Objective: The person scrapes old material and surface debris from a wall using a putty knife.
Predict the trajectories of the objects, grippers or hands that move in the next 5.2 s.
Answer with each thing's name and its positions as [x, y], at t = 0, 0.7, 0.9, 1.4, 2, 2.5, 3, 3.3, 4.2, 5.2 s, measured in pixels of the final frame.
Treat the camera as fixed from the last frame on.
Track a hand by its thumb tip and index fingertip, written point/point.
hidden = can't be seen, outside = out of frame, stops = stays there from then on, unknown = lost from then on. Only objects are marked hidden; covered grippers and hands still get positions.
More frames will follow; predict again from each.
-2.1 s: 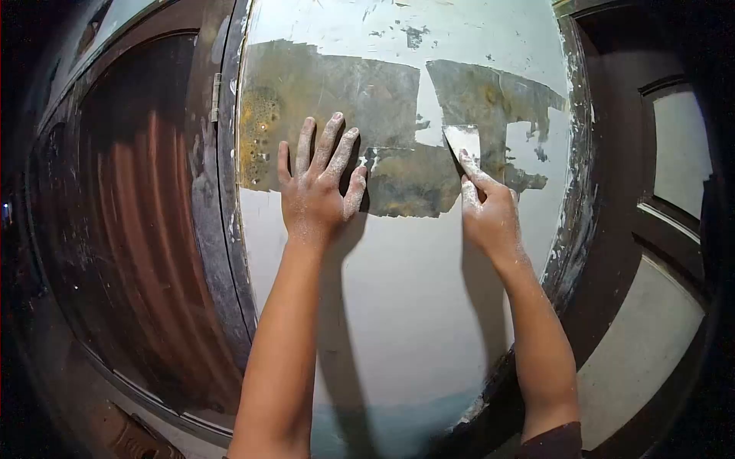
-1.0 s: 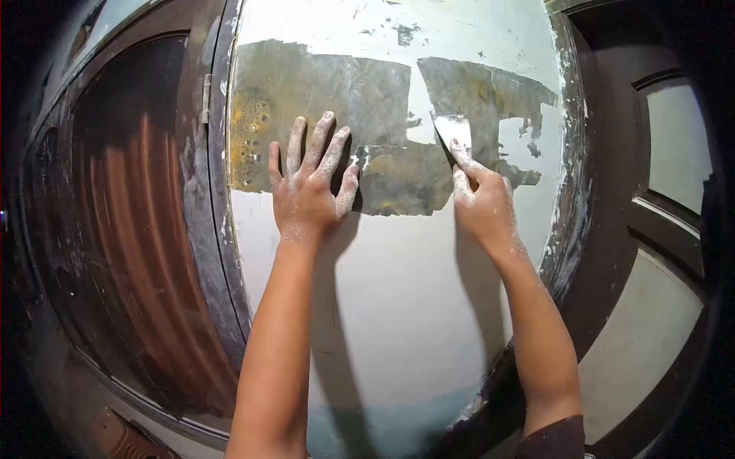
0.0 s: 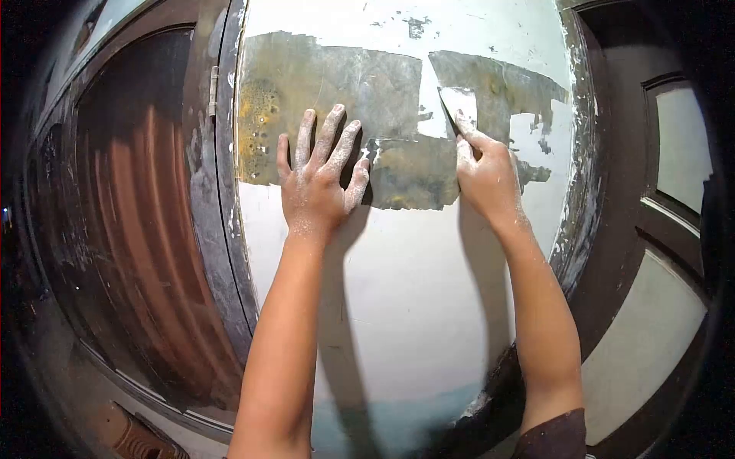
metal putty knife: [463, 118] [459, 103] [457, 98] [469, 122] [469, 156] [467, 151] [465, 146] [464, 143] [464, 138] [461, 120]
right hand: [463, 143]/[459, 123] [461, 125]/[455, 112] [458, 120]/[451, 113] [471, 149]/[466, 123] [468, 188]/[465, 162] [466, 180]/[463, 152] [463, 172]/[460, 157] [463, 168]/[459, 157] [463, 162]/[458, 143] [462, 147]/[456, 130]

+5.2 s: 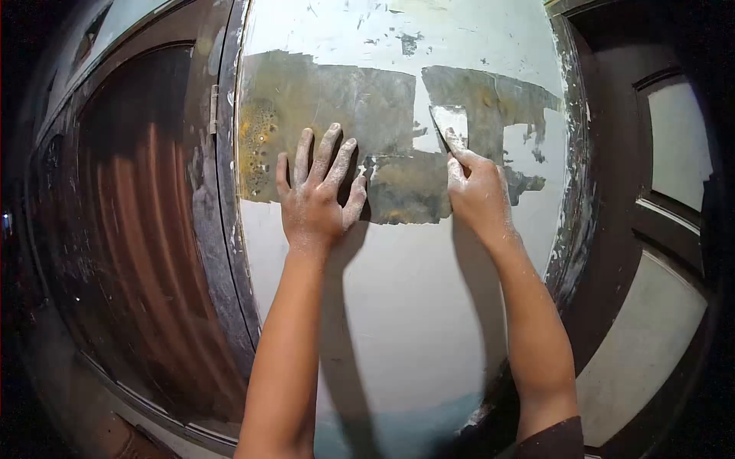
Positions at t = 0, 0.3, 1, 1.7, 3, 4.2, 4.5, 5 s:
metal putty knife: [455, 134] [454, 133] [454, 126] [449, 111] [456, 127] [451, 123] [449, 118] [449, 113]
right hand: [457, 161]/[451, 144] [454, 158]/[449, 151] [454, 151]/[448, 151] [450, 137]/[444, 135] [456, 154]/[450, 137] [451, 149]/[446, 140] [448, 146]/[443, 134] [448, 135]/[444, 130]

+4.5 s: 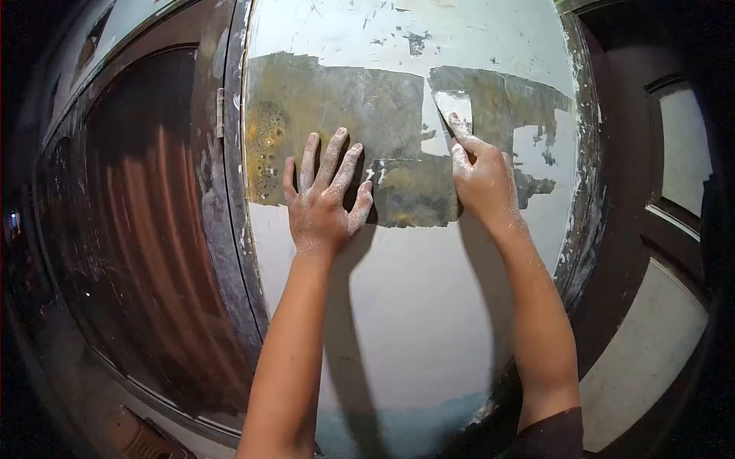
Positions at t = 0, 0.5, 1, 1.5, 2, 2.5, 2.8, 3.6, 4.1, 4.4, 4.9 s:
metal putty knife: [458, 120] [458, 115] [456, 114] [458, 114] [470, 174] [472, 182] [471, 175] [466, 154] [465, 144] [463, 143] [462, 135]
right hand: [457, 149]/[452, 137] [457, 138]/[453, 132] [455, 137]/[450, 129] [458, 142]/[456, 123] [468, 206]/[466, 191] [469, 215]/[468, 186] [468, 205]/[463, 187] [466, 186]/[462, 168] [464, 172]/[461, 156] [463, 172]/[460, 157] [461, 162]/[458, 149]

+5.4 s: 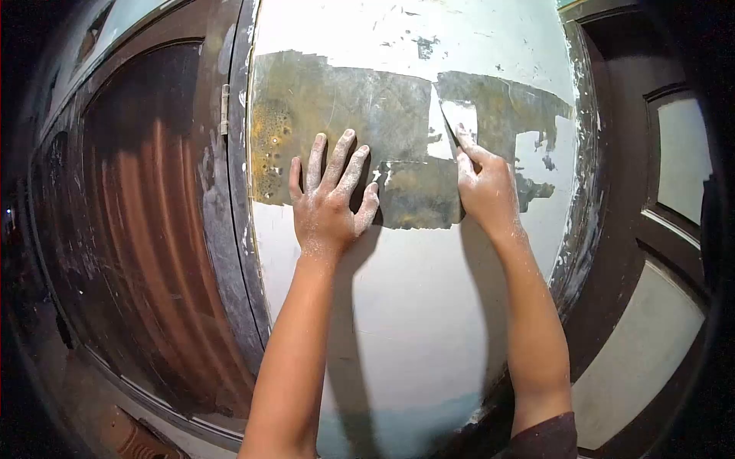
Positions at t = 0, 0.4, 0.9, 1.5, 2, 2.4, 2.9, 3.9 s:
metal putty knife: [464, 129] [464, 124] [460, 114] [461, 117] [477, 181] [474, 185] [473, 185] [469, 163]
right hand: [462, 156]/[458, 144] [463, 151]/[458, 140] [462, 140]/[456, 122] [463, 142]/[459, 133] [476, 213]/[474, 188] [470, 215]/[468, 199] [469, 216]/[467, 202] [467, 194]/[464, 181]

